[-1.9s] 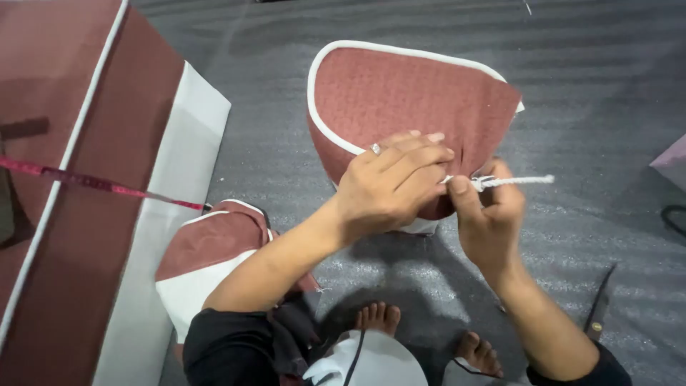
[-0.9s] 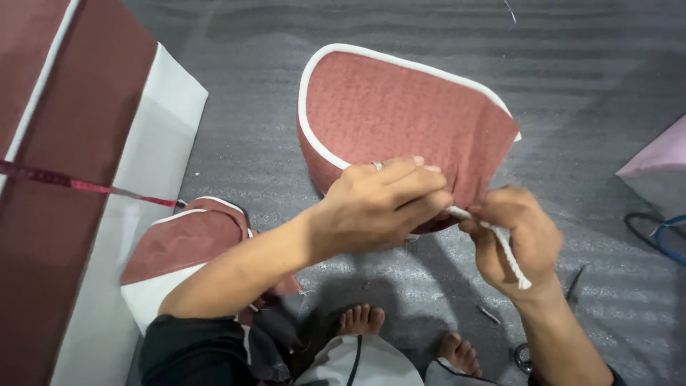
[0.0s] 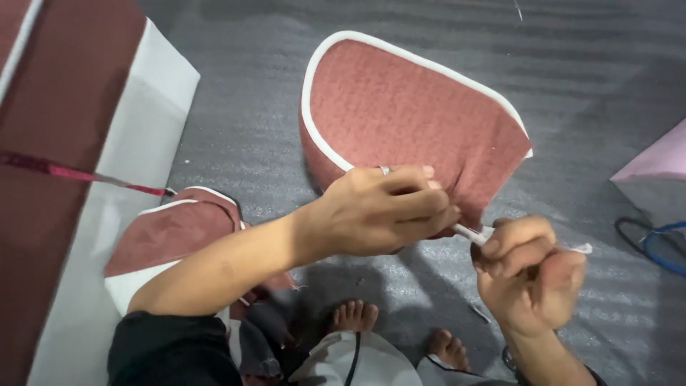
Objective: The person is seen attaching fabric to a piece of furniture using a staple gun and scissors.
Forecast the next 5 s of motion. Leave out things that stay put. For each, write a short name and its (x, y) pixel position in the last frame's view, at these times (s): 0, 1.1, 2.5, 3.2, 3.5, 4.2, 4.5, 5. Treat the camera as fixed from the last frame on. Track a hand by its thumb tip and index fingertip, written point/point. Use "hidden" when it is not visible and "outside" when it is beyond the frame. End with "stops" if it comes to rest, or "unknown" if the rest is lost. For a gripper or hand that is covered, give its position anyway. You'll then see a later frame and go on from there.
red and white upholstered armrest cushion: (407, 127) (397, 131) (394, 124) (397, 117) (399, 118) (461, 95) (442, 98) (435, 118)
large black-handled scissors: (551, 319) (551, 319) (551, 319) (551, 319) (551, 319) (538, 324) (529, 326) (488, 187)
left hand: (449, 226)/(450, 214) (447, 225)/(459, 217) (436, 244)/(425, 213) (414, 210)/(427, 213) (426, 213)/(431, 202) (508, 92)/(519, 70) (490, 67)/(512, 41) (495, 82)/(515, 55)
right hand: (581, 265)/(497, 277) (452, 237)/(464, 219) (485, 261)/(480, 276) (486, 262)/(472, 283) (480, 260)/(480, 277) (499, 343)/(523, 345) (512, 342)/(510, 343) (441, 239)/(475, 214)

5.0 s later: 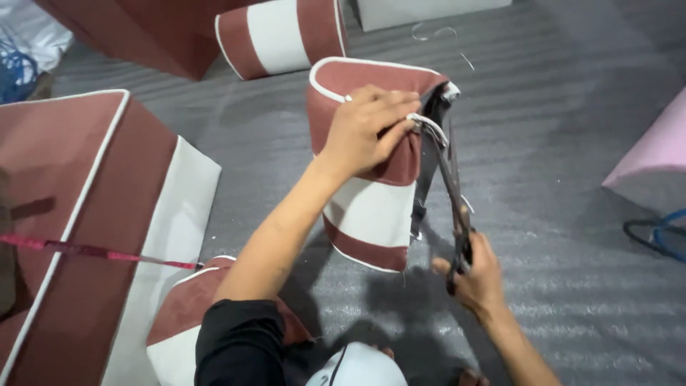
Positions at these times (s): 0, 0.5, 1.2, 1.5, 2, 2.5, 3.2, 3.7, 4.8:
red and white upholstered armrest cushion: (373, 161) (378, 166) (378, 167) (377, 168) (369, 173) (342, 190) (349, 188) (351, 205) (342, 228)
large black-handled scissors: (459, 209) (450, 227) (453, 187) (441, 161) (454, 185) (539, 297) (535, 288) stops
left hand: (410, 126)/(415, 105) (415, 128)/(421, 109) (416, 133)/(423, 114) (402, 145)/(415, 126) (406, 161)/(410, 140) (374, 244)/(376, 233) (410, 266)/(385, 237) (443, 209)/(438, 194) (431, 237)/(435, 226)
right hand: (433, 265)/(460, 237) (420, 277)/(447, 241) (420, 234)/(453, 208) (409, 210)/(453, 179) (429, 211)/(447, 212) (502, 321)/(523, 319) (414, 203)/(425, 169) (456, 191)/(446, 191) (441, 229)/(444, 227)

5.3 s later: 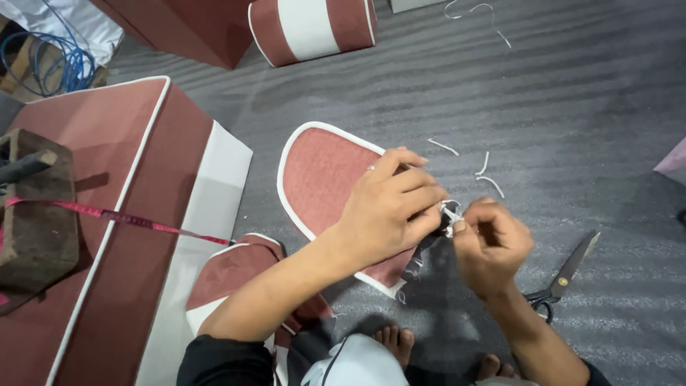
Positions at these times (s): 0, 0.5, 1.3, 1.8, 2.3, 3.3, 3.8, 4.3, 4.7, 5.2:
red and white upholstered armrest cushion: (356, 204) (355, 201) (332, 231) (332, 256) (332, 255) (336, 240) (342, 223) (356, 212) (354, 208) (351, 213)
large black-handled scissors: (561, 283) (561, 283) (561, 283) (561, 283) (561, 283) (567, 287) (513, 299) (459, 246) (453, 230) (442, 215)
left hand: (437, 206)/(442, 197) (440, 228)/(473, 197) (417, 217)/(422, 205) (392, 253)/(417, 235) (367, 259)/(369, 250) (412, 218)/(414, 207) (404, 188)/(407, 184) (413, 162)/(412, 168) (407, 165)/(412, 167) (399, 173)/(410, 167)
right hand: (461, 217)/(464, 224) (450, 211)/(449, 203) (473, 237)/(478, 266) (479, 235)/(496, 271) (480, 245)/(496, 278) (521, 307)/(557, 319) (503, 345)/(504, 320) (442, 299)/(476, 271) (436, 279)/(467, 253) (421, 266)/(457, 243)

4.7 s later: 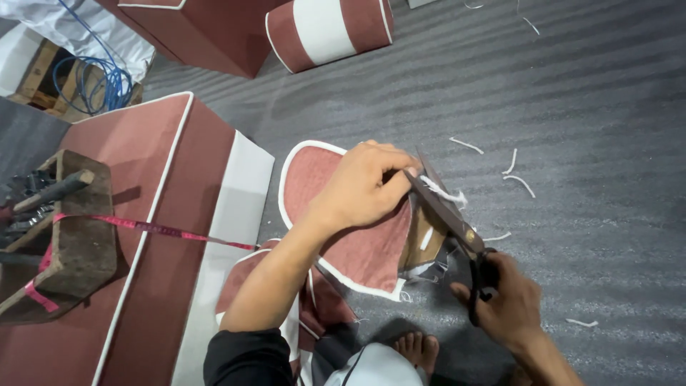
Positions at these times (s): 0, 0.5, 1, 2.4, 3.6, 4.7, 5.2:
red and white upholstered armrest cushion: (359, 219) (355, 224) (357, 219) (393, 181) (364, 181) (491, 245) (481, 207)
large black-handled scissors: (468, 236) (456, 221) (453, 219) (527, 298) stops
left hand: (411, 174)/(417, 175) (402, 183)/(414, 175) (405, 164)/(414, 167) (414, 178)/(416, 128) (407, 303)/(348, 222) (432, 164)/(439, 202) (441, 131)/(445, 160)
right hand: (452, 287)/(485, 259) (435, 274)/(474, 249) (436, 262)/(460, 256) (462, 244)/(498, 226) (419, 228)/(414, 226) (581, 224)/(585, 194) (554, 189)/(572, 165)

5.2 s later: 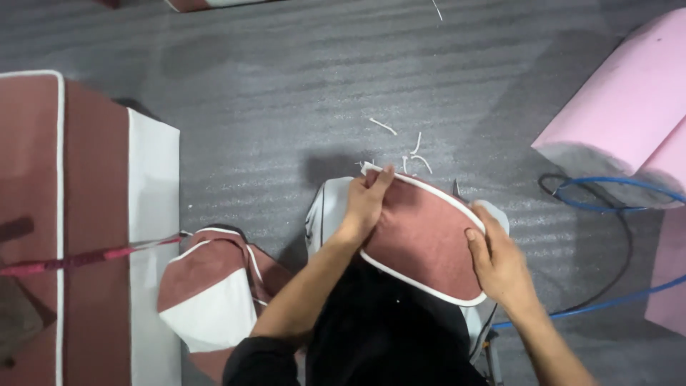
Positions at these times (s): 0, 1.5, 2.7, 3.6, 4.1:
red and white upholstered armrest cushion: (424, 236) (393, 230) (416, 200) (416, 206) (406, 202)
left hand: (394, 172)/(395, 192) (355, 176)/(353, 203) (369, 200)/(372, 195) (375, 195)/(379, 189) (357, 187)/(360, 182)
right hand: (471, 231)/(478, 206) (381, 258)/(393, 194) (419, 253)/(441, 185) (414, 261)/(417, 203) (362, 238)/(400, 196)

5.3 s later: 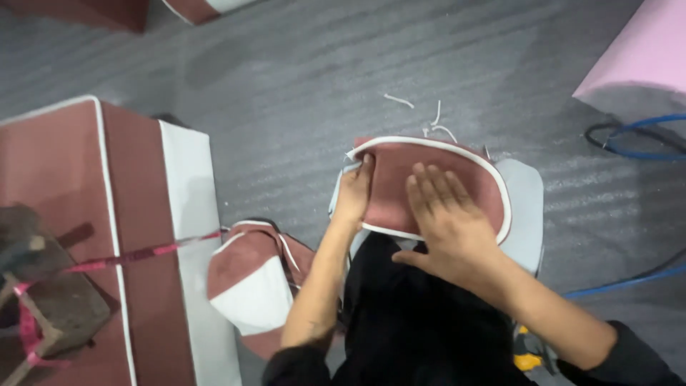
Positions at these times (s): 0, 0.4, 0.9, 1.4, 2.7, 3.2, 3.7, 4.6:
red and white upholstered armrest cushion: (431, 191) (436, 194) (421, 186) (436, 202) (435, 203) (425, 210) (462, 196) (452, 203)
yellow pneumatic staple gun with blue hose: (530, 352) (530, 352) (530, 352) (530, 352) (255, 202) (217, 230) (193, 266) hidden
left hand: (368, 156)/(381, 176) (381, 170)/(384, 203) (365, 177)/(376, 182) (374, 174)/(371, 202) (385, 168)/(393, 185) (385, 181)/(392, 179) (416, 184)/(410, 172) (448, 255)/(439, 205)
right hand: (401, 259)/(417, 179) (428, 268)/(454, 168) (355, 229)/(351, 152) (556, 313)/(563, 314) (361, 171)/(394, 156) (331, 194)/(357, 185) (323, 229)/(345, 204) (540, 265)/(553, 229)

